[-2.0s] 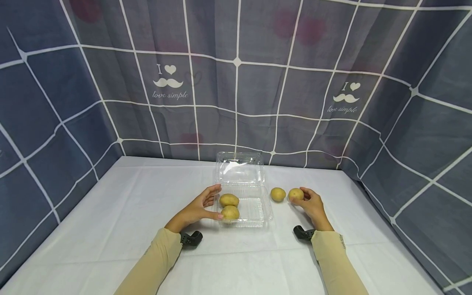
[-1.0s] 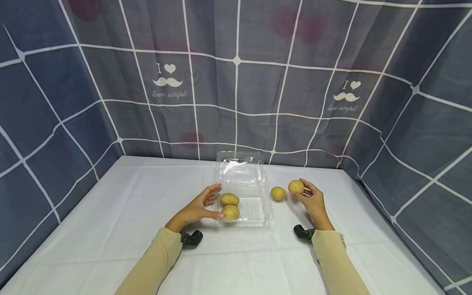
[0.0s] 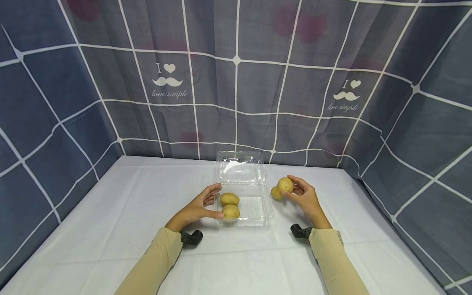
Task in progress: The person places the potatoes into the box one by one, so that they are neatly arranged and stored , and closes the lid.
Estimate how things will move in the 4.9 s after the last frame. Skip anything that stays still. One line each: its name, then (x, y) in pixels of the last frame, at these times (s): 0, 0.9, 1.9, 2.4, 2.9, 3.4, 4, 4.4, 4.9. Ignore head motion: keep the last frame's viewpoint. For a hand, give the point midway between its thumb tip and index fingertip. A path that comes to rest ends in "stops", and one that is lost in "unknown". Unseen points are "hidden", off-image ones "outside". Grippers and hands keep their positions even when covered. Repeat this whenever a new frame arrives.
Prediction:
yellow potato: (285, 186) (276, 188) (266, 191) (262, 195) (259, 197) (257, 199) (253, 202) (252, 205) (251, 207)
right hand: (286, 186) (275, 189) (265, 192) (261, 196) (257, 198) (255, 200) (251, 205) (249, 207) (248, 209)

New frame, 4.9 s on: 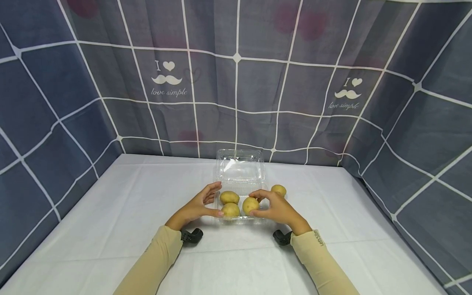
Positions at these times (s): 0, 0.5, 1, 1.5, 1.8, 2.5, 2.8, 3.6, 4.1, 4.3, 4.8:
right hand: (248, 207) (247, 210) (246, 210) (246, 209) (247, 207) (253, 199) (255, 196) (265, 188) (274, 186) (277, 185) (281, 186)

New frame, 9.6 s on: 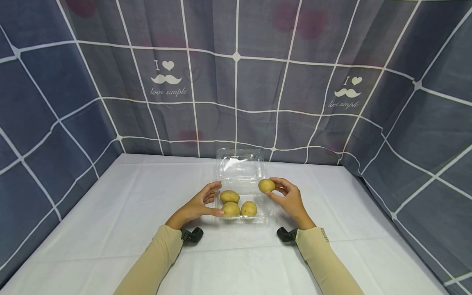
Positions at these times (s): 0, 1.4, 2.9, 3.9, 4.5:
yellow potato: (266, 186) (257, 190) (252, 194) (247, 195) (247, 195)
right hand: (268, 188) (257, 191) (251, 194) (252, 196) (258, 190)

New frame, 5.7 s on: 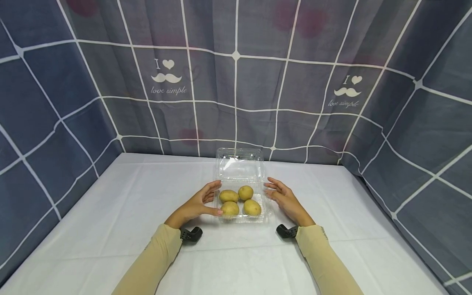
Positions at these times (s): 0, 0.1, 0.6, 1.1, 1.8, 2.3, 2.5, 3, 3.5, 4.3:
clear plastic box's hinged lid: (240, 164) (240, 164) (240, 164) (241, 161) (242, 161) (243, 162) (243, 163) (244, 167) (244, 173) (242, 182)

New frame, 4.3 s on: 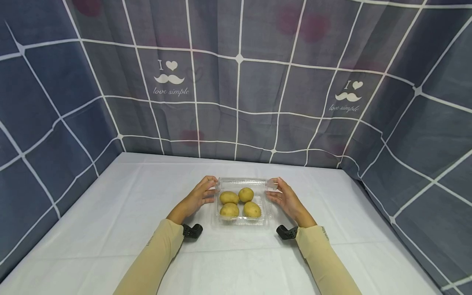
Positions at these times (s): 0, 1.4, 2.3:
clear plastic box's hinged lid: (243, 184) (242, 194) hidden
left hand: (214, 184) (217, 193) unknown
right hand: (271, 182) (266, 195) unknown

